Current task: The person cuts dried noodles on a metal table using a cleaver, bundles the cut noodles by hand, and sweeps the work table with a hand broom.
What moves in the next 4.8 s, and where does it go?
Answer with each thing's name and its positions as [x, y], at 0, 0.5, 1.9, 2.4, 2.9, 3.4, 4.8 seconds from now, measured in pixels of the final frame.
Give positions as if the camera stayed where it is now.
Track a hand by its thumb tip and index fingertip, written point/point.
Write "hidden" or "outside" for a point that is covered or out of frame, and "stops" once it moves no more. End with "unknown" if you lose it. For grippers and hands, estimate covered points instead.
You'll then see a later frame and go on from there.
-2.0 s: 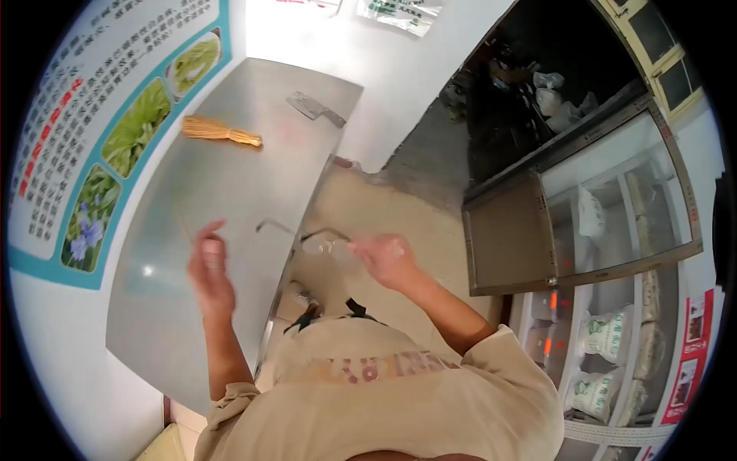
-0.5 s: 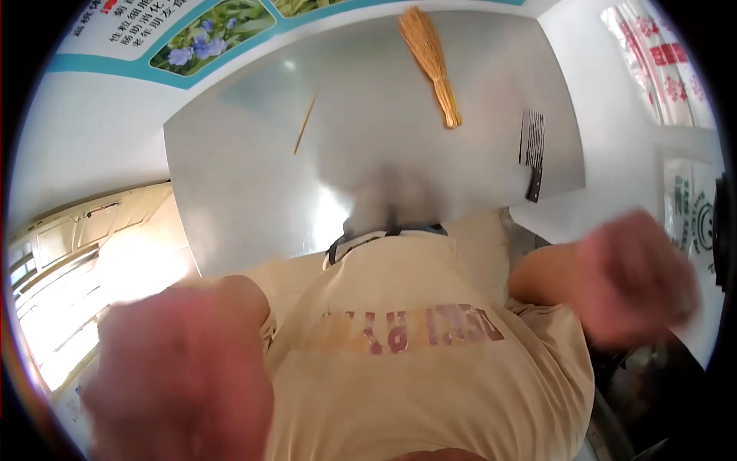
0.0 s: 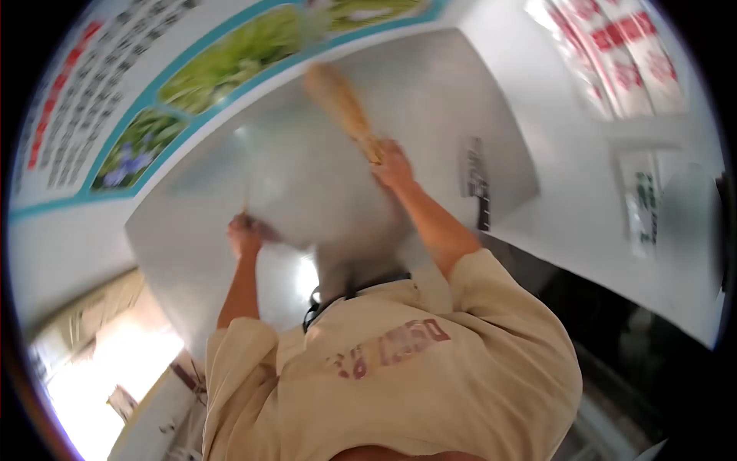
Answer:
straw hand broom: [344, 112] [485, 165] [161, 398] [126, 397] [100, 382] [87, 371] [72, 360]
black-handled cleaver: [476, 180] hidden [176, 409] [140, 408] [110, 390] [92, 377] [74, 364]
thin wooden stick: [246, 198] hidden [237, 450] hidden hidden hidden hidden
left hand: [256, 224]/[246, 217] [271, 246]/[273, 244] [243, 452]/[246, 448] [261, 428]/[263, 426] [185, 409]/[186, 408] [159, 399]/[161, 399] [118, 387]/[118, 385]
right hand: [377, 161]/[387, 139] [482, 219]/[498, 206] [193, 427]/[188, 421] [145, 419]/[144, 415] [112, 400]/[112, 397] [92, 381]/[92, 380] [74, 366]/[75, 365]

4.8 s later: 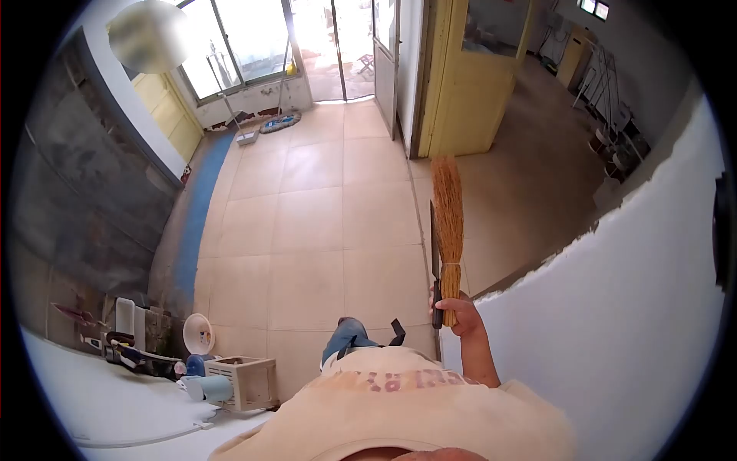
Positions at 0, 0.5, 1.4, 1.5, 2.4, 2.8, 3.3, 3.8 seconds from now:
straw hand broom: [450, 239] [507, 183] [597, 190] [607, 191] [648, 273] [656, 312] [655, 358] [644, 429]
black-handled cleaver: [435, 259] [492, 191] [586, 186] [598, 187] [644, 263] [653, 304] [654, 349] [645, 419]
thin wooden stick: hidden [319, 246] [458, 164] [475, 167] [590, 193] [613, 228] [641, 304] hidden
left hand: [291, 384]/[296, 390] [323, 257]/[325, 265] [459, 160]/[454, 162] [472, 155]/[468, 156] [587, 194]/[584, 193] [611, 229]/[609, 227] [642, 301]/[638, 299] [639, 338]/[637, 335]
right hand: [440, 306]/[434, 291] [483, 212]/[484, 209] [575, 189]/[576, 189] [587, 187]/[587, 189] [636, 250]/[636, 256] [649, 289]/[648, 295] [654, 330]/[652, 336] [648, 405]/[644, 409]

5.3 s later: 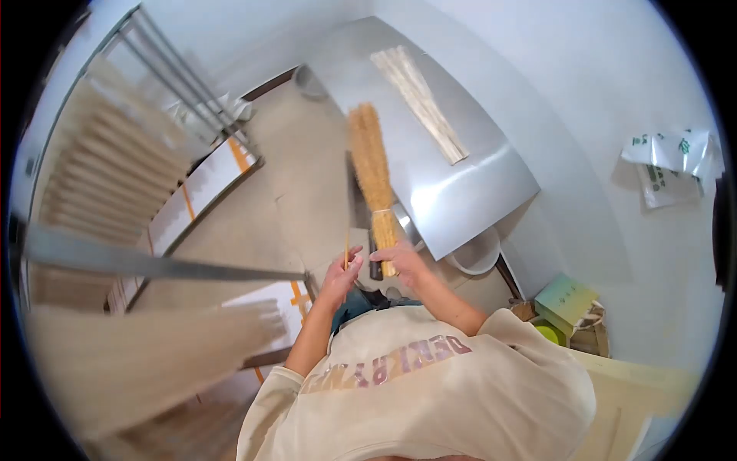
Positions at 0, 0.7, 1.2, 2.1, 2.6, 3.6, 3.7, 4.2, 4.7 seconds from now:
straw hand broom: [375, 187] [419, 116] [462, 101] [414, 57] [498, 164] [453, 193] [430, 242] [381, 246] [440, 85]
black-handled cleaver: [362, 212] [349, 125] [318, 120] [333, 66] [343, 53] [347, 52] [349, 54] [346, 61] [335, 62]
thin wooden stick: [347, 248] [343, 151] [306, 142] [315, 81] [323, 67] [324, 62] [325, 63] [322, 71] [318, 69]
left hand: [361, 255]/[364, 250] [353, 138]/[357, 143] [326, 136]/[324, 141] [327, 77]/[323, 78] [333, 63]/[331, 64] [333, 63]/[330, 64] [333, 65]/[330, 65] [329, 70]/[325, 70] [322, 71]/[317, 70]
right hand: [374, 255]/[372, 250] [396, 142]/[405, 144] [466, 116]/[476, 122] [413, 52]/[417, 54] [493, 174]/[497, 180] [421, 196]/[430, 203] [417, 228]/[418, 237] [371, 232]/[368, 249] [440, 99]/[451, 93]

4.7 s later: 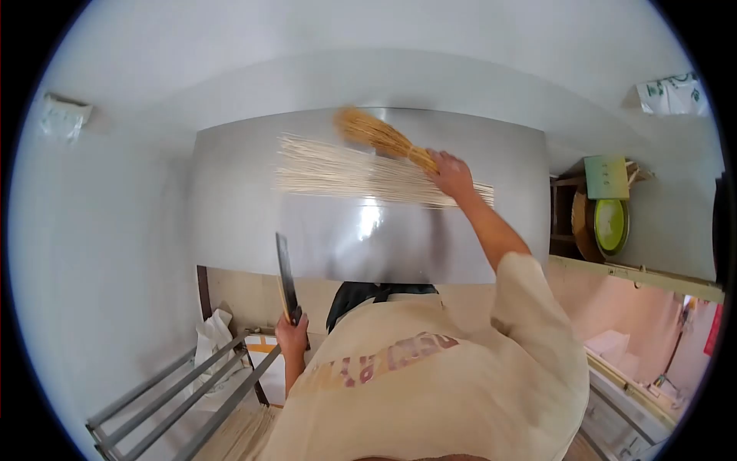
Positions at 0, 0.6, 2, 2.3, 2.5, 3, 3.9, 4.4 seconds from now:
straw hand broom: [386, 138] [344, 117] [294, 123] stops
black-handled cleaver: [287, 280] [312, 327] [527, 214] [520, 213] [516, 212] [522, 197] [517, 192] [510, 191]
thin wooden stick: [283, 302] [297, 316] hidden [392, 107] stops
long bundle of dried noodles: [380, 177] [380, 177] [380, 177] [402, 181] [404, 182] [422, 180] stops
left hand: [306, 314]/[296, 315] [322, 326]/[312, 323] [398, 127]/[394, 120] [467, 210]/[480, 172] [474, 206]/[483, 176] [493, 196]/[499, 181] stops
right hand: [429, 172]/[431, 150] [396, 130]/[393, 112] [523, 227]/[521, 232] [517, 232]/[517, 229] [514, 233]/[516, 229] [522, 221]/[526, 213] [519, 220]/[519, 219] [513, 216]/[512, 215]

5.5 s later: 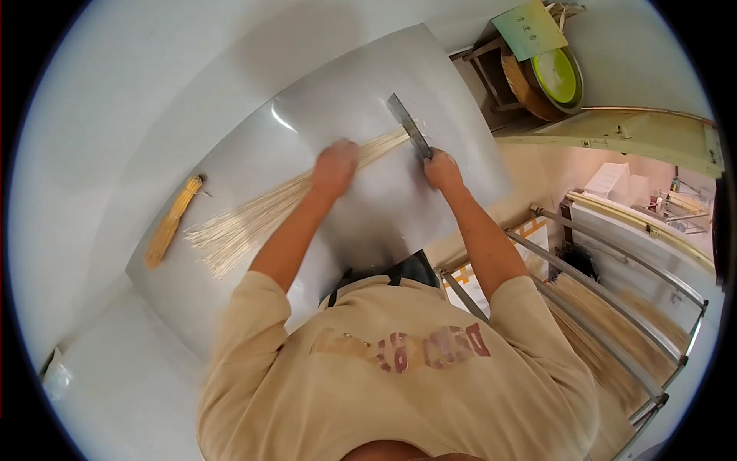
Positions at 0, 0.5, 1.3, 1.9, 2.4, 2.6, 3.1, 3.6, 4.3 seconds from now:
black-handled cleaver: [412, 130] [410, 130] [370, 175] [331, 189] [323, 190] [325, 190] [333, 188] [381, 205] [366, 189]
thin wooden stick: [375, 139] [396, 128] [345, 157] [353, 154] [351, 151] [346, 142] [345, 133] [358, 130] hidden
long bundle of dried noodles: [294, 196] [305, 191] [269, 218] [247, 228] [238, 230] [237, 227] [237, 227] [237, 227] [244, 238]
left hand: [351, 157]/[352, 155] [380, 149]/[383, 145] [328, 201]/[313, 167] [316, 198]/[310, 171] [315, 195]/[310, 171] [310, 176]/[307, 167] [318, 154]/[313, 162] [323, 139]/[317, 138] [261, 216]/[262, 214]
right hand: [429, 158]/[429, 153] [425, 157]/[428, 156] [374, 196]/[376, 205] [336, 211]/[343, 213] [332, 211]/[339, 215] [333, 213]/[340, 216] [345, 213]/[349, 210] [383, 234]/[388, 228] [374, 213]/[378, 211]

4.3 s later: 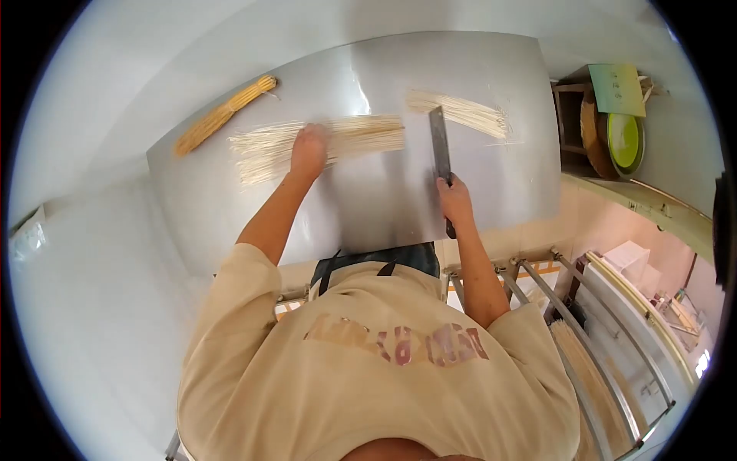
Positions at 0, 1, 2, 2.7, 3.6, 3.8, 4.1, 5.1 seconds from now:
black-handled cleaver: [441, 156] [312, 151] [312, 161] [376, 210] [323, 166] [308, 166] [308, 164] [232, 186]
thin wooden stick: hidden [348, 135] [348, 135] [363, 133] [278, 157] stops
long bundle of dried noodles: [320, 142] [229, 169] [222, 169] [222, 169] [238, 176] [240, 174] [233, 179] [261, 168]
short bunch of dried noodles: hidden hidden hidden [363, 139] [356, 123] [345, 126] [340, 126] [332, 128]
left hand: [328, 139]/[329, 137] [299, 176]/[294, 142] [302, 137]/[302, 135] [326, 147]/[324, 143] [248, 174]/[249, 171] [246, 172]/[247, 170] [218, 163]/[222, 157] [219, 161]/[225, 169]
right hand: [442, 180]/[442, 181] [310, 177]/[318, 177] [319, 186]/[324, 186] [369, 230]/[370, 239] [323, 194]/[335, 191] [309, 193]/[322, 187] [306, 195]/[320, 187] [240, 210]/[247, 199]

